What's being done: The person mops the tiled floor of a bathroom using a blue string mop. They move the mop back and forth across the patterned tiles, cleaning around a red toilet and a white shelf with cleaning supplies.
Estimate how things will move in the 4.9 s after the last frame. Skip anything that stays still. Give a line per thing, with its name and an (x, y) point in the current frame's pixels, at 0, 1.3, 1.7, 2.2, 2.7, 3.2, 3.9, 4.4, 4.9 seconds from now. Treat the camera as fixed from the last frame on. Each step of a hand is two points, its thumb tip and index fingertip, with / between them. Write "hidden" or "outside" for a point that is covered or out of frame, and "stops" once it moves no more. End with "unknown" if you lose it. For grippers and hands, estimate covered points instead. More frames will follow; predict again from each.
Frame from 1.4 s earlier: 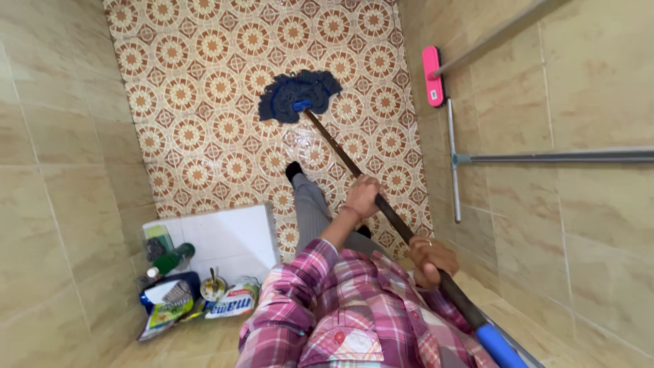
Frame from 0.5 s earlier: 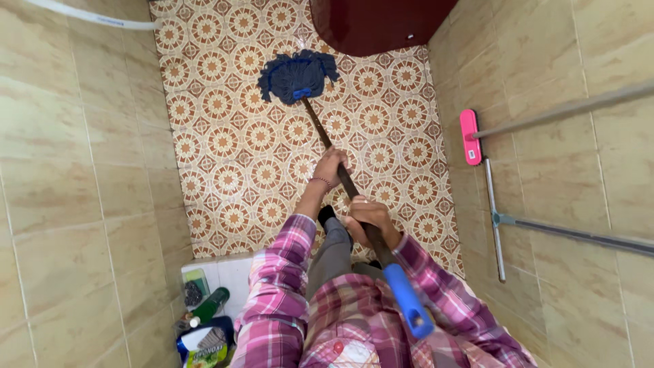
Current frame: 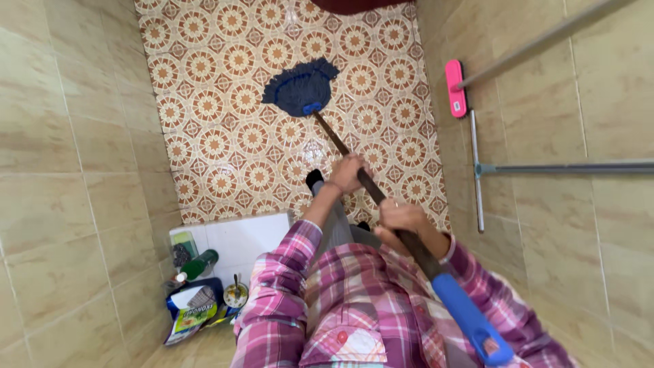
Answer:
blue string mop with brown handle: (370, 187) (369, 193) (385, 224) (409, 274) outside (477, 359) (417, 296) outside (525, 365)
left hand: (370, 175)/(363, 175) (363, 208)/(349, 174) (368, 214)/(366, 208) (385, 239)/(379, 237) (471, 348)/(471, 344) (443, 325)/(450, 323) (395, 259)/(386, 252) (463, 345)/(446, 335) (496, 341)/(489, 332)
right hand: (374, 229)/(395, 233) (373, 231)/(389, 233) (419, 322)/(432, 313) outside outside outside outside outside outside

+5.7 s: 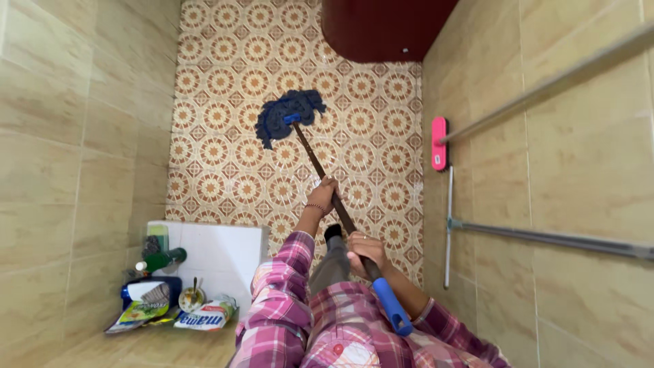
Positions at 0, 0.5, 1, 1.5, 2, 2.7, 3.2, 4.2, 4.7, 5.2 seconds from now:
blue string mop with brown handle: (339, 206) (373, 233) (435, 297) (362, 218) (295, 155) (276, 79) (266, 62) (307, 163) (254, 111) (231, 99)
left hand: (341, 196)/(335, 191) (376, 213)/(361, 213) (430, 270)/(419, 272) (362, 205)/(357, 206) (306, 154)/(304, 154) (290, 88)/(288, 91) (276, 71)/(274, 74) (320, 161)/(318, 164) (269, 114)/(265, 119) (243, 104)/(241, 102)
right hand: (349, 251)/(356, 257) (396, 290)/(414, 297) outside (395, 269)/(399, 275) (292, 178)/(305, 187) (277, 74)/(289, 83) (265, 53)/(277, 59) (327, 185)/(335, 195) (247, 107)/(262, 120) (226, 114)/(244, 108)

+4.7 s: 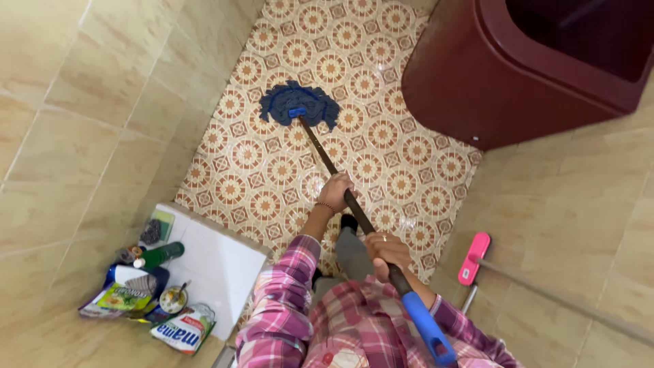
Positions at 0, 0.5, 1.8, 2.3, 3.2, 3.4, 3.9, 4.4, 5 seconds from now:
blue string mop with brown handle: (355, 206) (335, 176) (356, 260) (288, 196) (265, 351) (264, 331) (275, 214) (266, 117) (268, 67)
left hand: (355, 191)/(348, 193) (333, 164)/(332, 163) (357, 241)/(354, 241) (300, 182)/(293, 180) (290, 309)/(279, 310) (284, 295)/(276, 297) (290, 201)/(285, 199) (282, 129)/(277, 124) (284, 92)/(278, 87)
right hand: (377, 255)/(378, 263) (338, 225)/(359, 227) (396, 335)/(392, 334) (282, 246)/(307, 247) outside outside (245, 266)/(262, 276) (236, 133)/(250, 148) (235, 51)/(246, 74)

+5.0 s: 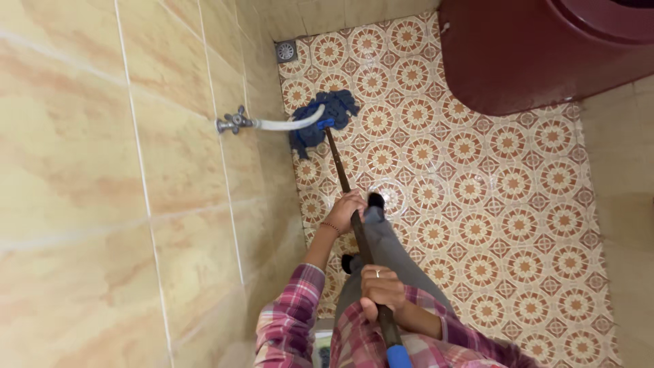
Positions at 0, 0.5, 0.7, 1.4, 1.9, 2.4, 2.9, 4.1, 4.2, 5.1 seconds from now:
blue string mop with brown handle: (359, 231) (373, 197) (377, 199) (369, 209) (380, 189) (365, 137) (409, 174) (406, 109) (398, 88) (466, 281)
left hand: (362, 216)/(357, 216) (367, 190)/(363, 190) (370, 192)/(365, 192) (372, 195)/(365, 193) (376, 184)/(372, 182) (355, 128)/(356, 120) (400, 176)/(398, 167) (396, 117)/(403, 95) (389, 109)/(396, 81) (467, 281)/(449, 264)
right hand: (363, 298)/(374, 304) (405, 249)/(417, 252) (407, 252)/(422, 254) (361, 275)/(374, 286) (392, 250)/(404, 258) (389, 153)/(405, 168) (440, 224)/(450, 238) (422, 126)/(424, 140) (406, 99)/(408, 114) outside

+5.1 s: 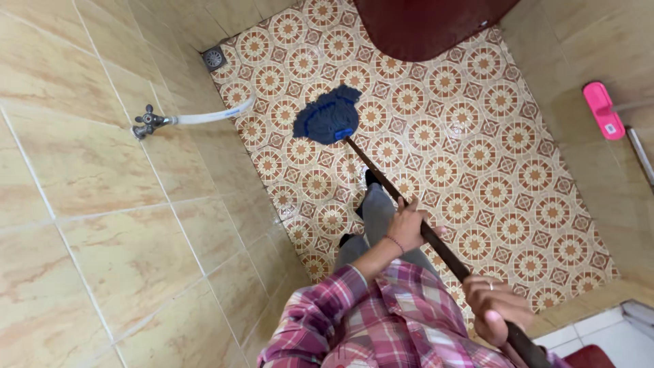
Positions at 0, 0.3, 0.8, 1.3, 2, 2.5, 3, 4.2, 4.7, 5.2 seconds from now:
blue string mop with brown handle: (429, 236) (412, 225) (337, 138) (359, 124) (429, 234) (413, 135) (411, 74) (475, 186) (424, 118) (558, 202)
left hand: (442, 233)/(421, 225) (406, 220)/(412, 213) (337, 134)/(338, 129) (357, 128)/(358, 111) (422, 221)/(421, 213) (405, 135)/(404, 129) (401, 74)/(399, 66) (455, 175)/(454, 169) (417, 113)/(413, 108) (544, 185)/(523, 187)
right hand: (491, 306)/(485, 321) (461, 286)/(456, 298) (336, 161)/(349, 167) (366, 158)/(391, 163) (451, 294)/(460, 308) (433, 163)/(438, 175) (432, 79)/(441, 90) (513, 230)/(527, 238) (441, 158)/(457, 152) (620, 265)/(651, 263)

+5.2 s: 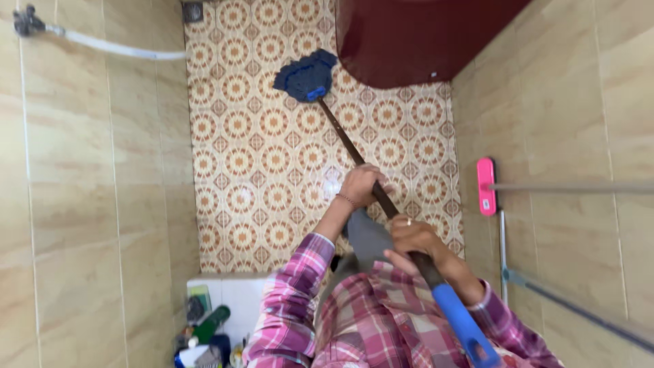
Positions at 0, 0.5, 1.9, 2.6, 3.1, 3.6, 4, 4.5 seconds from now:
blue string mop with brown handle: (382, 198) (387, 248) (436, 234) (386, 180) (321, 128) (367, 217) (413, 283) (345, 207)
left hand: (392, 189)/(377, 188) (391, 237)/(385, 236) (441, 223)/(417, 224) (385, 167)/(382, 170) (327, 125)/(321, 124) (364, 196)/(361, 193) (414, 265)/(405, 259) (348, 192)/(344, 195)
right hand: (385, 253)/(408, 255) (405, 309)/(417, 314) (480, 310)/(506, 298) (413, 211)/(417, 215) (324, 152)/(341, 148) (373, 280)/(388, 267) (462, 362)/(463, 355) (362, 246)/(370, 247)

